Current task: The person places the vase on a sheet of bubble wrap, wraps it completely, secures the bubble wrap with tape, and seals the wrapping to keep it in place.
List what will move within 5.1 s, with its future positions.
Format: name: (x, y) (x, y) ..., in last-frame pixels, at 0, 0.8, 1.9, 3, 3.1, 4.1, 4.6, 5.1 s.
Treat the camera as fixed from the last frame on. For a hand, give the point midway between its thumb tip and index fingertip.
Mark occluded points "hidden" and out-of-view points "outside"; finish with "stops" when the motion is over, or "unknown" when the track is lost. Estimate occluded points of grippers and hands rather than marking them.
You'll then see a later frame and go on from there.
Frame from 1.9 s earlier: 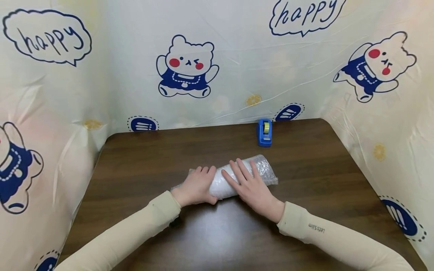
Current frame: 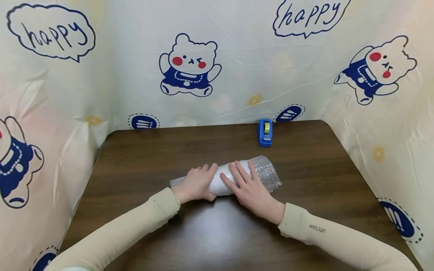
vase in bubble wrap: (226, 179) (227, 181) (225, 173) (226, 187) (226, 186) (222, 178) (220, 176) (218, 173)
right hand: (223, 186) (223, 184) (222, 178) (224, 189) (223, 187) (223, 177) (223, 177) (222, 171)

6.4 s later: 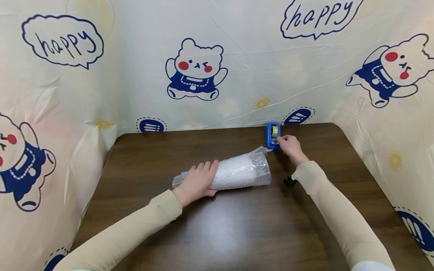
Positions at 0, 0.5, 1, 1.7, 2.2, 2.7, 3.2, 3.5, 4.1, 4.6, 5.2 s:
right hand: (273, 139) (271, 138) (271, 138) (275, 139) (275, 143) (278, 153) (278, 150) (281, 150) (279, 140) (276, 141) (274, 143)

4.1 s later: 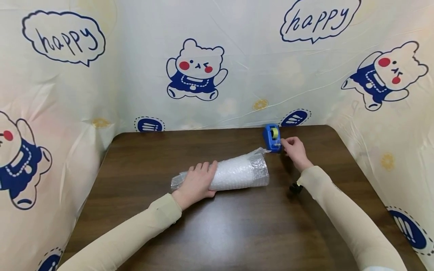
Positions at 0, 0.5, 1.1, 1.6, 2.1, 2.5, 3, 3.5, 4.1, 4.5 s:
strip of clear tape: hidden hidden hidden (276, 148) (276, 150) (277, 150) (276, 151) (276, 146) (239, 144) (223, 150)
right hand: (276, 141) (274, 142) (272, 144) (272, 148) (270, 150) (270, 150) (271, 152) (273, 146) (235, 143) (220, 146)

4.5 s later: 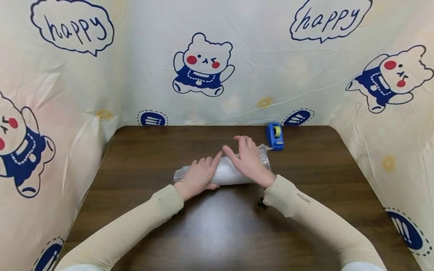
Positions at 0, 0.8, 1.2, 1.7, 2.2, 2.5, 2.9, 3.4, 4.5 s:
strip of clear tape: (227, 146) (228, 156) (228, 163) (229, 166) (229, 166) (229, 166) hidden hidden hidden
right hand: (224, 142) (221, 155) (223, 173) (225, 179) (226, 181) (228, 182) (233, 186) (223, 164) (225, 169)

